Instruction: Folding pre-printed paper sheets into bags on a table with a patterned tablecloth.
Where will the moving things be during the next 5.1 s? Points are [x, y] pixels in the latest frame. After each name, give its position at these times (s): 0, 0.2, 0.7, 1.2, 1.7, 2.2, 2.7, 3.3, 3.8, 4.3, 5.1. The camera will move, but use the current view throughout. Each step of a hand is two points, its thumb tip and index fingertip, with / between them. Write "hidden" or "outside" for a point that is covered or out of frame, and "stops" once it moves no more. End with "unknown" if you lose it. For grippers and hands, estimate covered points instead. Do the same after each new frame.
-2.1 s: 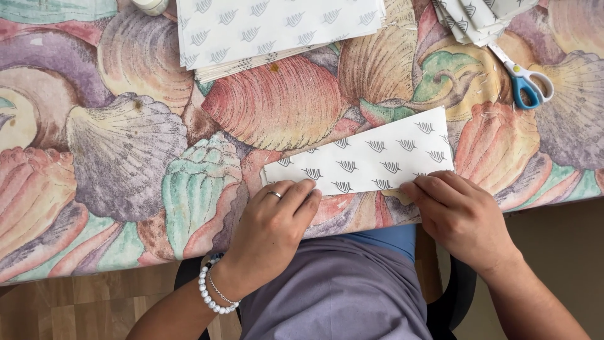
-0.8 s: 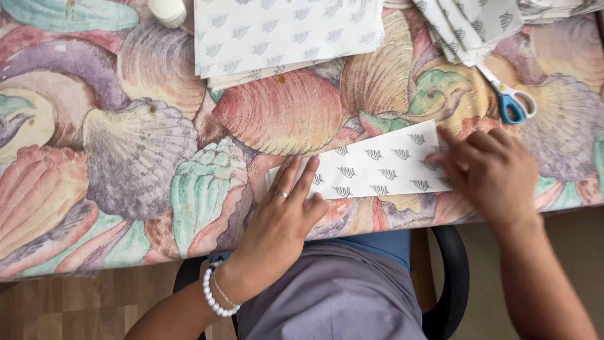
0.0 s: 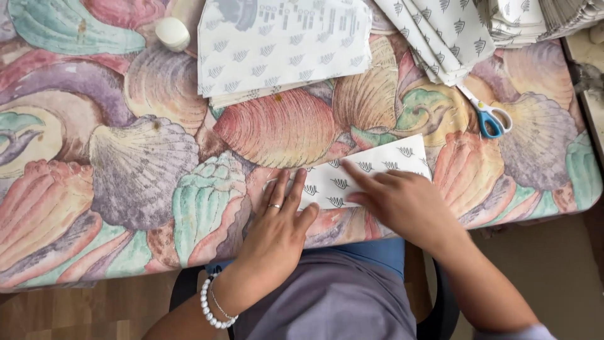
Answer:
folded white leaf-print paper bag: [359, 176] [359, 178] [369, 175] [380, 113] [402, 40] [430, 3] stops
white printed tapered paper sheets: [283, 42] [283, 42] [283, 42] [283, 42] [283, 42] [283, 42] [283, 38] [279, 43] [283, 41] [280, 38] [274, 30]
left hand: [300, 223]/[312, 211] [299, 225]/[314, 208] [333, 170]/[342, 144] [380, 118]/[377, 122] [379, 77]/[362, 69] [204, 56]/[177, 10] [251, 104]/[263, 88] [253, 101]/[261, 87] [251, 82]/[246, 65] [253, 79]/[250, 80] [272, 96]/[275, 78]
right hand: [348, 202]/[343, 161] [331, 194]/[327, 161] [421, 151]/[424, 124] [424, 150]/[451, 107] [428, 54]/[449, 11] [346, 20]/outside [303, 76]/[302, 65] [303, 57]/[300, 41] [291, 72]/[289, 57] [283, 81]/[281, 71] [304, 58]/[302, 51]

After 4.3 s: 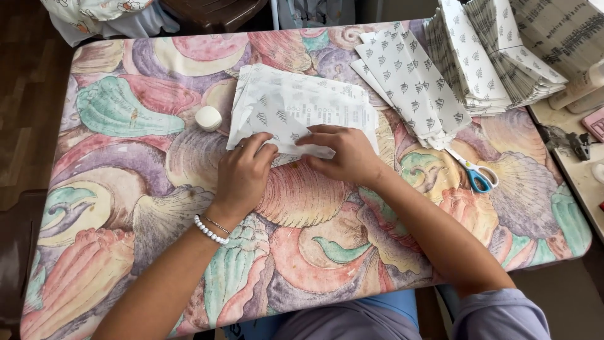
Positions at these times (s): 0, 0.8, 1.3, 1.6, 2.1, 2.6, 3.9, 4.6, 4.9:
white printed tapered paper sheets: [294, 115] [294, 108] [297, 111] [297, 115] [297, 117] [315, 170] [336, 222] [345, 224] [359, 240]
left hand: [277, 153]/[274, 153] [291, 165]/[293, 150] [292, 150]/[291, 152] [293, 151]/[291, 148] [318, 163]/[317, 143] [244, 141]/[268, 160] [282, 246]/[280, 236] [293, 253]/[293, 248] [292, 244]/[298, 237]
right hand: [303, 156]/[301, 147] [319, 136]/[317, 131] [315, 143]/[314, 138] [313, 148]/[312, 145] [319, 138]/[319, 99] [396, 207]/[417, 187] [410, 240]/[469, 186] [411, 231]/[456, 190] [416, 229]/[448, 188]

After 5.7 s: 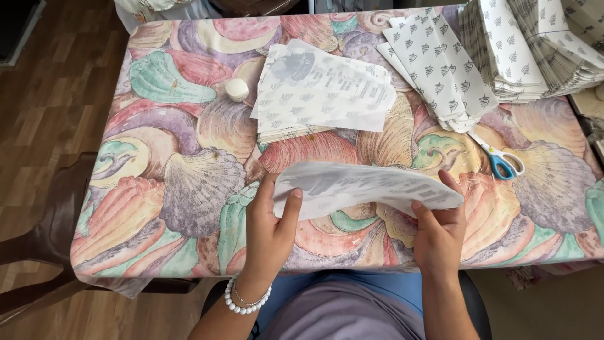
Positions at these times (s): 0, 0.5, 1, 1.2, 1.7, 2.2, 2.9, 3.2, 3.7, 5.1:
white printed tapered paper sheets: [363, 189] [356, 189] [353, 181] [350, 181] [350, 181] [349, 179] [349, 166] [343, 162] [348, 165] [339, 165]
left hand: [292, 194]/[291, 184] [290, 195]/[288, 173] [286, 183]/[293, 169] [285, 184]/[292, 173] [284, 183]/[293, 175] [287, 179]/[290, 176] [281, 176]/[288, 172] [272, 170]/[281, 167] [276, 178]/[284, 175] [272, 177]/[278, 175]
right hand: [414, 203]/[443, 173] [411, 202]/[436, 172] [425, 199]/[444, 175] [445, 203]/[445, 193] [441, 194]/[439, 198] [462, 190]/[448, 214] [414, 188]/[446, 157] [411, 186]/[440, 155] [404, 186]/[429, 156] [422, 166]/[444, 138]

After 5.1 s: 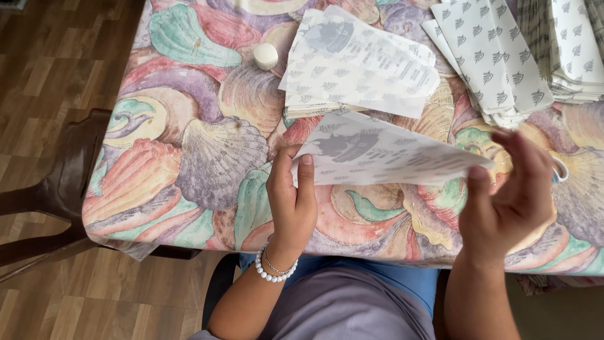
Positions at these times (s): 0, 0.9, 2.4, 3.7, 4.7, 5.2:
white printed tapered paper sheets: [382, 153] [384, 215] [382, 211] [381, 214] [389, 215] [391, 218]
left hand: [304, 158]/[310, 157] [326, 170]/[326, 137] [308, 151]/[317, 161] [325, 155]/[344, 155] [336, 189]/[355, 161] [339, 184]/[366, 157]
right hand: [478, 164]/[511, 136] [388, 159]/[383, 161] [402, 162]/[393, 163] [412, 167]/[363, 164] [437, 170]/[427, 169] [463, 182]/[426, 173]

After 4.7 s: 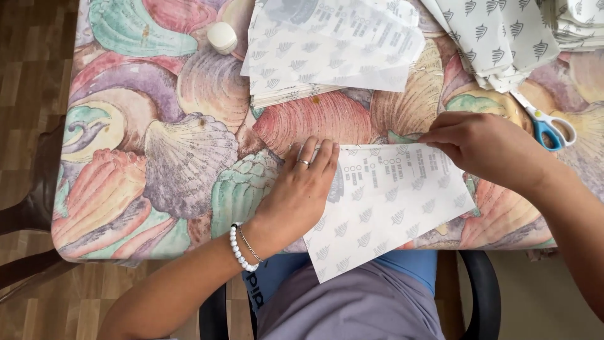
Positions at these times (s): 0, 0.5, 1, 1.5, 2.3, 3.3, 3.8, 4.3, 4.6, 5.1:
left hand: [318, 178]/[335, 146] [320, 173]/[347, 140] [324, 176]/[346, 146] [317, 174]/[347, 146] [349, 166]/[381, 138] [371, 172]/[401, 140] [376, 172]/[400, 144] [372, 172]/[400, 143] [376, 166]/[395, 141] [373, 160]/[393, 143]
right hand: [428, 146]/[418, 144] [459, 155]/[418, 149] [448, 153]/[414, 149] [441, 151]/[387, 143] [437, 148]/[384, 142] [454, 148]/[452, 163] [454, 153]/[412, 142] [484, 157]/[450, 144] [475, 142]/[421, 118] [496, 164]/[456, 147]

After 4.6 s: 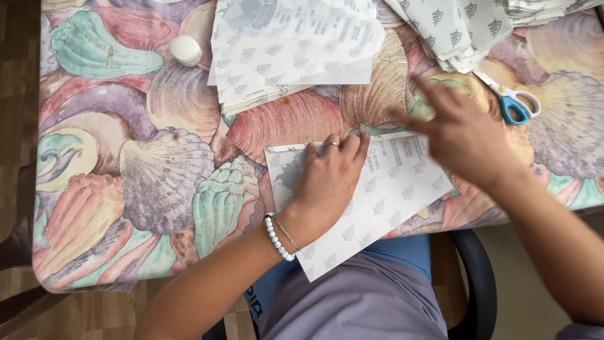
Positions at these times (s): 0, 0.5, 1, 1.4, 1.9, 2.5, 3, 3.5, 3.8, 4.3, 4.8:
white printed tapered paper sheets: [357, 196] [360, 195] [365, 192] [362, 198] [394, 181] [386, 207] [351, 163] [370, 130] [363, 131] [364, 136] [357, 137]
left hand: [349, 162]/[364, 136] [346, 157]/[364, 138] [351, 147]/[365, 127] [347, 157]/[355, 151] [321, 204]/[319, 204] [292, 214]/[278, 167] [288, 165]/[295, 158] [272, 153]/[280, 149] [266, 152]/[270, 132] [262, 154]/[267, 138] [268, 157]/[272, 148]
right hand: [442, 128]/[387, 111] [466, 147]/[426, 135] [474, 138]/[443, 118] [473, 137]/[453, 111] [399, 213]/[404, 203] [423, 181]/[387, 168] [343, 155]/[324, 131] [434, 141]/[444, 71] [412, 144]/[440, 77] [417, 145]/[446, 78] [418, 138]/[452, 82]

